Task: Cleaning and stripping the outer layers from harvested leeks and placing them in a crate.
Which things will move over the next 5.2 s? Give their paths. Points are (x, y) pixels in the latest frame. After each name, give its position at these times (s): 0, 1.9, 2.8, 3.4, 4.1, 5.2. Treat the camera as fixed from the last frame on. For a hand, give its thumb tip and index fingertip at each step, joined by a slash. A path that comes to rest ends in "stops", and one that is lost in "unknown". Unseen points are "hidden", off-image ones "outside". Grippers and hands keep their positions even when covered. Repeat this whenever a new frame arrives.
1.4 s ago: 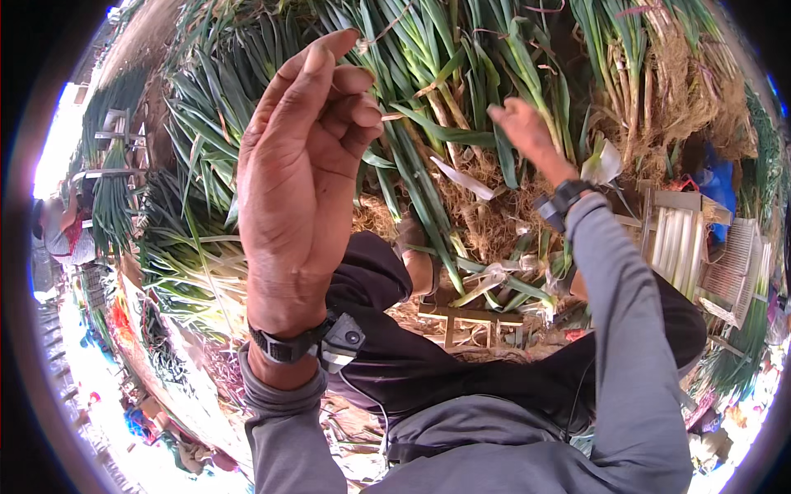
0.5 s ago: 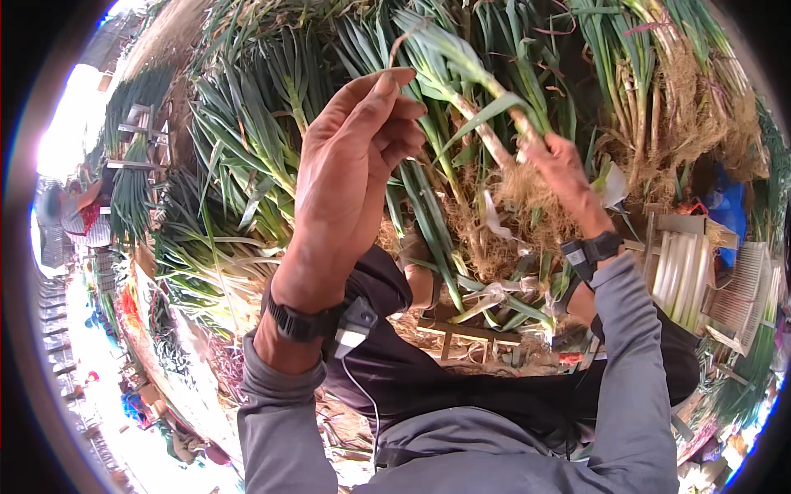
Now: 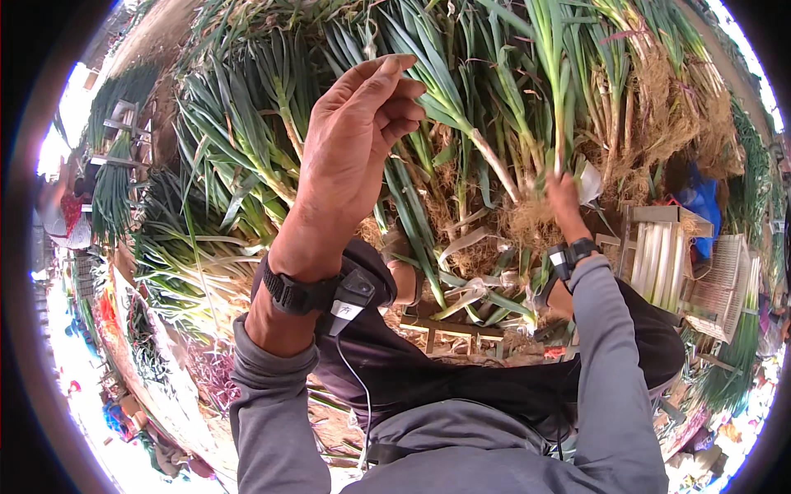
slender leek with roots: (560, 117) (564, 149) (563, 177) stops
large leek with curved white stem: (475, 136) (398, 106) (398, 100) (447, 113) (362, 90) (346, 96)
left hand: (385, 64)/(409, 62) (367, 39)/(363, 36) (379, 28)/(383, 9) (399, 41)/(413, 31) (345, 37)/(326, 27) (256, 33)/(295, 20)
right hand: (546, 168)/(548, 180) (542, 207)/(542, 198) (489, 232)/(488, 217) (443, 97)/(450, 70) (489, 197)/(490, 192) (474, 221)/(471, 225)

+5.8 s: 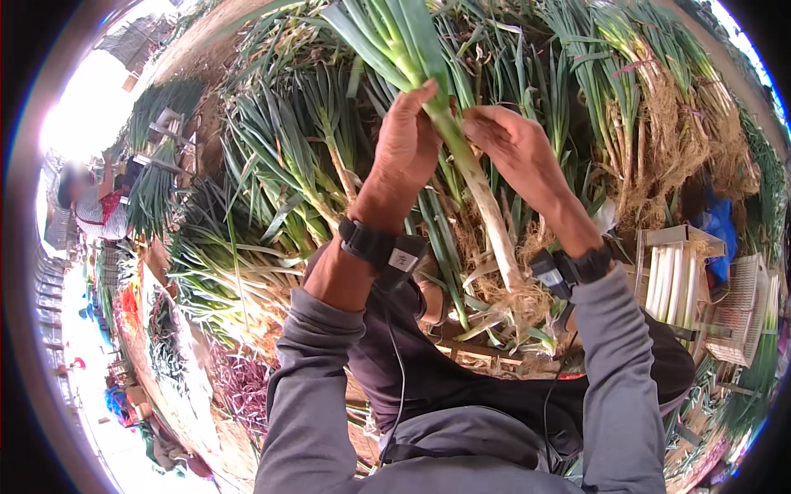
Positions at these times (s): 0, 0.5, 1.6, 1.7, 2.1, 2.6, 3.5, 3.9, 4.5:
large leek with curved white stem: (450, 130) (455, 145) (424, 124) (421, 126) (394, 129) (399, 134) (381, 120) (410, 120) (400, 115)
left hand: (426, 83)/(434, 81) (438, 80)/(453, 78) (389, 54)/(393, 51) (389, 61)/(387, 55) (366, 71)/(351, 65) (344, 96)/(351, 101) (338, 77)/(329, 82) (393, 76)/(367, 67) (380, 75)/(359, 71)
right hand: (471, 131)/(468, 115) (463, 143)/(462, 138) (485, 207)/(486, 183) (469, 213)/(473, 196) (509, 249)/(514, 222) (489, 252)/(487, 226) (629, 317)/(619, 313) (477, 191)/(493, 135) (507, 265)/(514, 264)

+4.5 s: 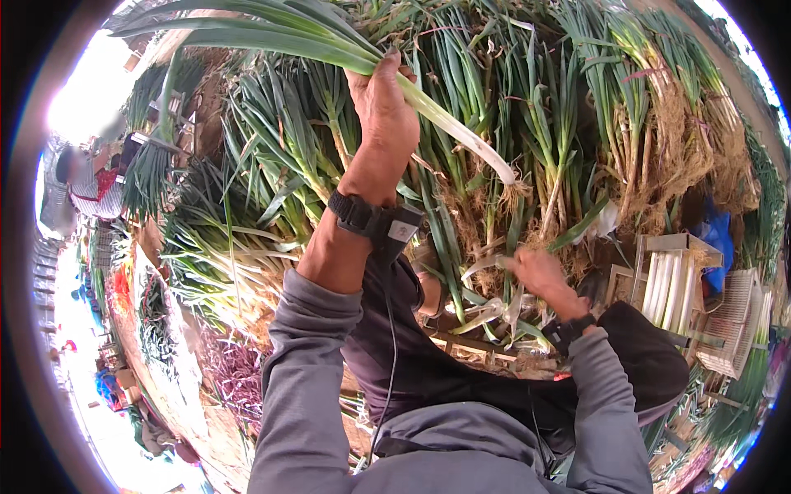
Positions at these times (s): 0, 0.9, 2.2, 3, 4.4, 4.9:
large leek with curved white stem: (418, 99) (448, 112) hidden (673, 366) (670, 348) (674, 347)
left hand: (400, 55)/(377, 50) (439, 56)/(423, 50) (571, 157)/(571, 164) (568, 175)/(561, 176) (588, 213)/(579, 214) (584, 208)/(577, 210)
right hand: (511, 259)/(519, 258) (522, 165)/(531, 160) unknown

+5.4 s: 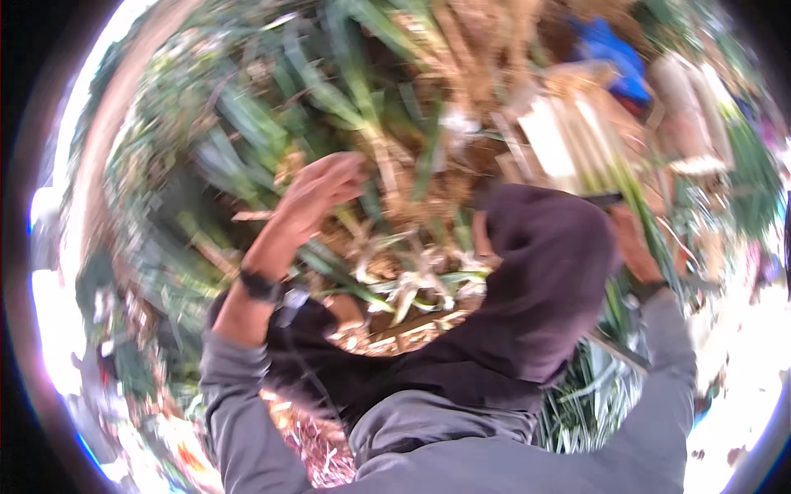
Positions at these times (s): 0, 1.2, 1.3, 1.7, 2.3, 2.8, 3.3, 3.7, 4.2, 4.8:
thin leek with pale stem: hidden (283, 187) (267, 184) (142, 262) (256, 165) (232, 134) hidden hidden hidden hidden
thin leek with brownish stem: hidden hidden hidden hidden hidden (311, 141) (331, 89) (343, 102) stops
medium leek with tan stem: hidden hidden hidden hidden hidden (208, 150) (282, 117) (315, 131) stops
left hand: (361, 152)/(372, 148) (185, 227)/(204, 204) (185, 220)/(205, 197) (176, 217)/(193, 194) (169, 217)/(188, 192) (179, 224)/(201, 210) (182, 225)/(200, 204) (170, 226)/(187, 202) (163, 232)/(183, 213) (175, 226)/(192, 218)
right hand: (618, 222)/(620, 222) (364, 205)/(372, 206) (369, 176)/(376, 180) (318, 145)/(330, 150) (356, 139)/(364, 119) (327, 176)/(344, 165) (369, 122)/(366, 123) (347, 154)/(347, 143) (322, 182)/(320, 168) (327, 169)/(322, 153)

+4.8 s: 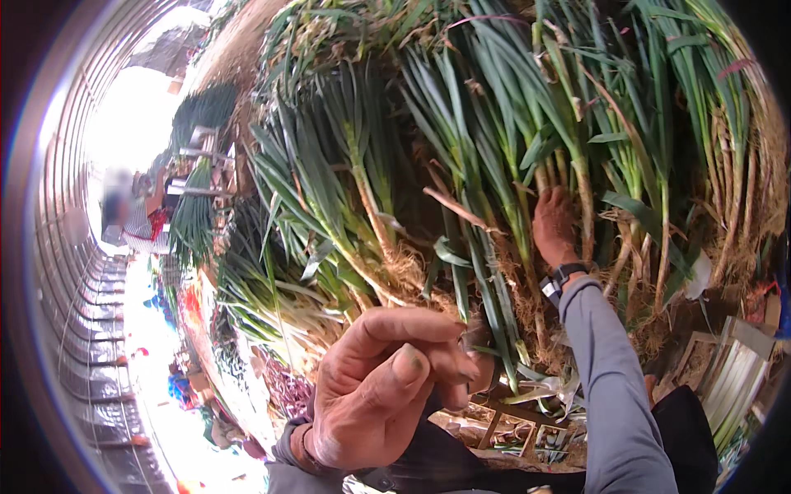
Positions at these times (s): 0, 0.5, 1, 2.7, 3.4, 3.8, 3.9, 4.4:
thick leek with broad leaves: (560, 161) (563, 193) (589, 264) outside (420, 344) (413, 473) (384, 466) hidden
small leek with splayed leaves: hidden hidden hidden hidden (557, 308) (698, 251) (677, 255) hidden
left hand: (412, 355)/(451, 326) (370, 338)/(424, 296) (508, 280)/(536, 250) (535, 270)/(599, 205) (314, 238)/(348, 174) (391, 271)/(408, 200) (364, 262)/(377, 192) (420, 300)/(496, 257)
right hand: (560, 207)/(566, 186) (579, 228)/(588, 214) (594, 240)/(592, 241) outside/(584, 467) (570, 335)/(575, 325) (687, 295)/(701, 261) (677, 288)/(699, 247) (494, 405)/(507, 366)

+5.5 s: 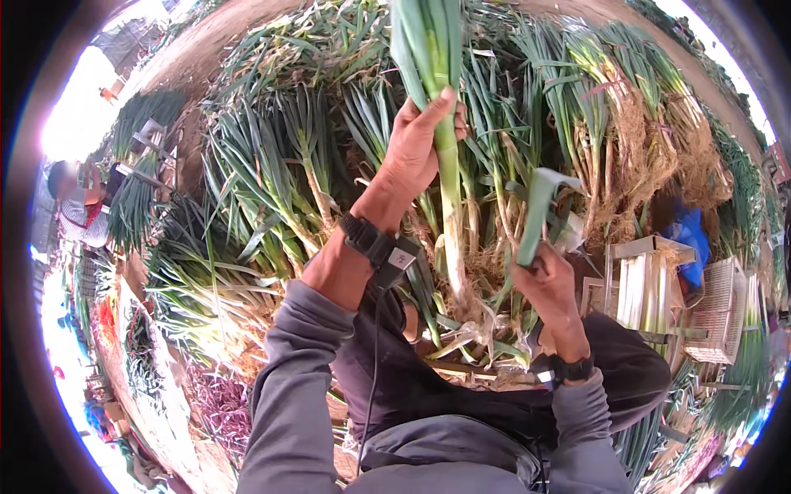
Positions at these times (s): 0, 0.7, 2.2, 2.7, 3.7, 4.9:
thick leek with broad leaves: (447, 154) (466, 166) (493, 199) (490, 193) (469, 172) (443, 161)
left hand: (459, 100)/(459, 100) (401, 90)/(450, 89) (472, 106)/(501, 113) (483, 115)/(502, 113) (453, 86)/(459, 80) (419, 74)/(403, 57)
right hand: (516, 261)/(521, 252) (550, 169)/(542, 156) (497, 203)/(500, 189) (491, 210)/(499, 201) (496, 261)/(504, 256) (483, 319)/(483, 318)

